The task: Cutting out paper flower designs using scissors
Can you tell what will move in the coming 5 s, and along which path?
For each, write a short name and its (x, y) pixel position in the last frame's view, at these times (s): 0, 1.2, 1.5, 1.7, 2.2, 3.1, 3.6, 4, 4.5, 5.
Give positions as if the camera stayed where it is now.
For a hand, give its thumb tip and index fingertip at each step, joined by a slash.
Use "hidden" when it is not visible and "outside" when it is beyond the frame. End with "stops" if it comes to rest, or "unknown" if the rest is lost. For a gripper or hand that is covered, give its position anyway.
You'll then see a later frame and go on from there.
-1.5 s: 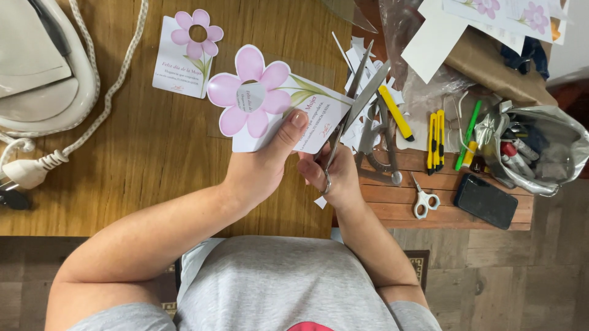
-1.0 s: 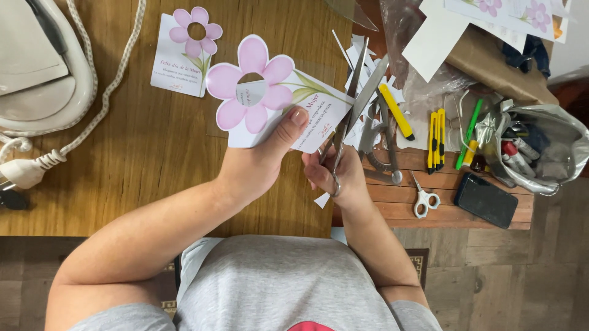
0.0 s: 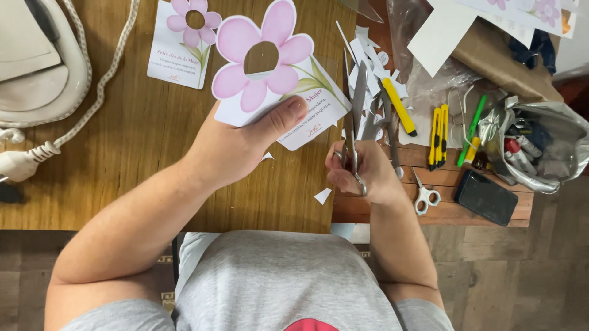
large metal scissors: (351, 124) (397, 114) (423, 115) (413, 113) (428, 143) (424, 145) (417, 144) (402, 140) (395, 135) (399, 89)
pink flower paper card: (283, 83) (290, 90) (306, 97) (307, 98) (191, 26) (177, 37) stops
pink flower paper card: hidden (211, 109) (211, 109) (211, 109) (211, 109) (272, 100) (272, 102) (264, 86) (264, 92) (287, 117)
left hand: (301, 105)/(300, 110) (303, 115)/(308, 108) (317, 125)/(318, 102) (316, 123)/(308, 109) (199, 38)/outside (264, 130)/(261, 64) (265, 108)/(258, 78) (257, 87)/(253, 64) (261, 79)/(256, 70) (277, 101)/(282, 91)
right hand: (326, 175)/(339, 175) (354, 164)/(363, 165) (340, 144)/(337, 135) (331, 139)/(344, 145) (357, 153)/(360, 162) (362, 156)/(367, 170) (355, 159)/(360, 172) (347, 158)/(355, 178) (348, 155)/(359, 176) (326, 117)/(333, 119)

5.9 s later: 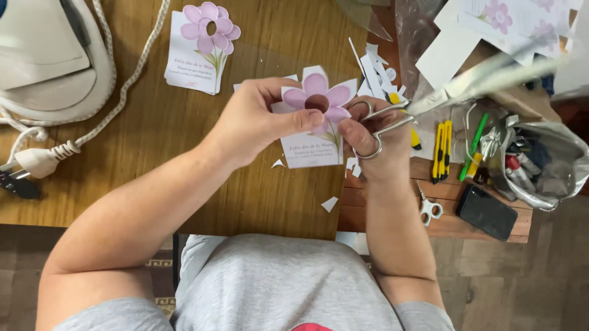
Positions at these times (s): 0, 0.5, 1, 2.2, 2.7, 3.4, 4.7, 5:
large metal scissors: (428, 103) (357, 96) (340, 104) (339, 100) (340, 101) (342, 106) (339, 124) (337, 125)
pink flower paper card: (315, 120) (301, 115) (295, 111) (292, 108) (291, 107) (290, 108) (283, 115) (282, 116)
left hand: (322, 119)/(321, 107) (312, 105)/(309, 91) (309, 100)/(305, 91) (309, 97)/(305, 90) (308, 98)/(304, 92) (310, 102)/(307, 90) (302, 110)/(303, 101) (300, 111)/(301, 103)
right hand: (343, 123)/(349, 121) (327, 111)/(325, 114) (324, 130)/(323, 124) (300, 152)/(302, 128) (299, 158)/(301, 127) (313, 174)/(308, 133) (318, 174)/(334, 179) (319, 173)/(336, 175)

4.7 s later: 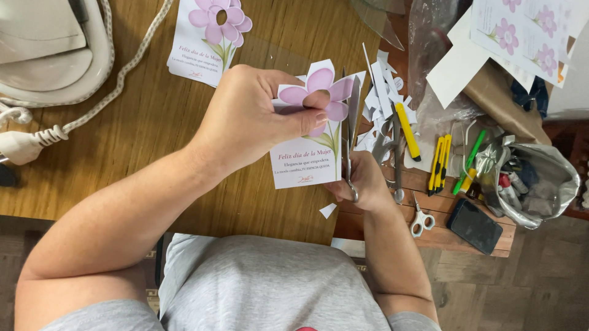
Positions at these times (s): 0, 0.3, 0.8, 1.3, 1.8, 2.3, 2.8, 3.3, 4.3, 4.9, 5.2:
large metal scissors: (349, 133) (346, 134) (345, 140) (343, 141) (343, 143) (389, 140) (439, 146) (438, 118) (441, 153) (338, 163) (335, 156)
pink flower paper card: (311, 126) (309, 127) (305, 131) (299, 135) (295, 137) (297, 128) (304, 130) (304, 148) (338, 80) (321, 74) (315, 77)
left hand: (322, 119)/(324, 110) (319, 120)/(322, 112) (316, 125)/(323, 119) (313, 130)/(314, 124) (306, 134)/(313, 126) (314, 128)/(312, 116) (321, 131)/(318, 121) (325, 159)/(305, 143) (321, 93)/(332, 83) (308, 81)/(292, 96) (300, 84)/(272, 96)
right hand: (323, 182)/(338, 188) (325, 181)/(340, 184) (327, 181)/(340, 186) (333, 185)/(346, 188) (340, 186)/(355, 186) (376, 186)/(378, 186) (379, 177)/(367, 164) (357, 138)/(359, 142) (370, 131)/(367, 143) (327, 211)/(341, 212) (324, 204)/(337, 205)

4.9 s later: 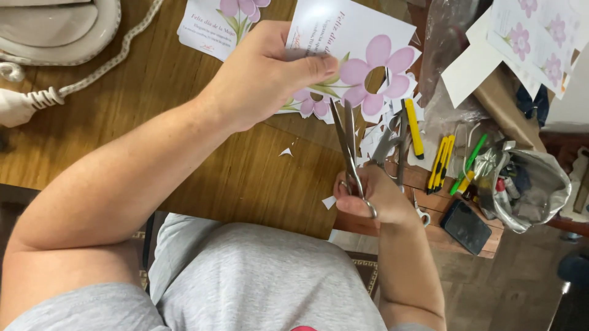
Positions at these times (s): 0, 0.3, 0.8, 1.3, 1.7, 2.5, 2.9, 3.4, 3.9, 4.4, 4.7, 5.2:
large metal scissors: (350, 154) (346, 147) (345, 145) (345, 144) (346, 144) (347, 141) (350, 139) (349, 139) (347, 139) (339, 146) (429, 153) (545, 137)
pink flower paper card: (352, 57) (346, 59) (341, 62) (341, 60) (340, 59) (339, 59) (338, 60) (338, 62) (338, 59) (340, 53) (348, 39) (404, 104)
left hand: (336, 63)/(317, 78) (327, 66)/(298, 76) (324, 71)/(314, 75) (324, 67)/(316, 63) (322, 67)/(316, 62) (322, 67)/(318, 68) (321, 69)/(320, 66) (321, 71)/(326, 66) (320, 69)/(302, 71) (325, 59)/(317, 62) (333, 50)/(336, 52) (369, 105)/(383, 78)
right hand: (336, 202)/(347, 204) (332, 195)/(344, 197) (332, 192)/(348, 196) (331, 192)/(345, 195) (331, 191)/(344, 195) (334, 187)/(349, 191) (339, 184)/(360, 189) (343, 184)/(368, 189) (339, 185)/(360, 194) (332, 187)/(345, 193) (363, 179)/(363, 167) (446, 118)/(445, 123)

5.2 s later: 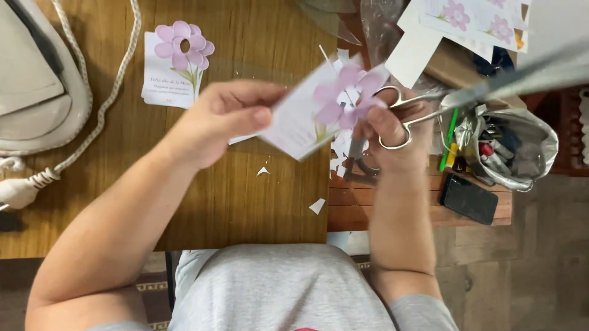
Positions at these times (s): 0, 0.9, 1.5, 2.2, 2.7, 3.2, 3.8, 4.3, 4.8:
large metal scissors: (456, 99) (382, 114) (330, 116) (321, 119) (323, 114) (323, 113) (323, 118) (315, 125) (313, 133)
pink flower paper card: (324, 107) (285, 147) (285, 152) (277, 149) (281, 148) (282, 147) (275, 149) (271, 151) (264, 152)
left hand: (280, 118)/(295, 92) (296, 140)/(292, 122) (301, 126)/(289, 128) (285, 112)/(264, 126) (287, 113)/(270, 127) (286, 114)/(270, 123) (287, 116)/(269, 134) (288, 122)/(275, 130) (286, 128)/(267, 131)
right hand: (369, 108)/(375, 111) (307, 140)/(318, 140) (325, 129)/(308, 125) (319, 145)/(309, 144) (318, 157)/(310, 156) (320, 168)/(314, 166) (316, 181)/(312, 176) (291, 180)/(290, 170) (290, 192)/(288, 180)

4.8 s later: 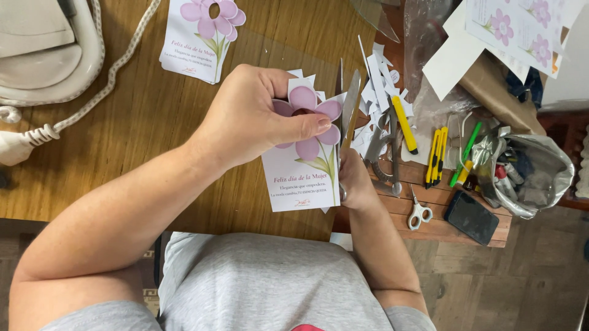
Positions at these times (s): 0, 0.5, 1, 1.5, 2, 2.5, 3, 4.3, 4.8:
large metal scissors: (343, 129) (339, 135) (336, 141) (334, 145) (352, 158) (358, 126) (358, 128) (361, 132) (363, 132)
pink flower paper card: (302, 145) (294, 147) (286, 149) (275, 152) (287, 145) (310, 71) (316, 76) stops
left hand: (331, 123)/(310, 123) (328, 125)/(318, 133) (318, 135)/(298, 138) (313, 136)/(293, 138) (267, 18)/(320, 72) (302, 100)/(333, 78) (300, 96)/(353, 97) (311, 100)/(354, 113) (304, 97)/(344, 111)
right hand: (309, 187)/(307, 174) (317, 181)/(331, 190) (320, 184)/(342, 188) (328, 192)/(353, 190) (325, 207)/(334, 204) (306, 167)/(312, 183) (309, 178)/(314, 180) (310, 173)/(323, 187) (314, 178)/(323, 189)

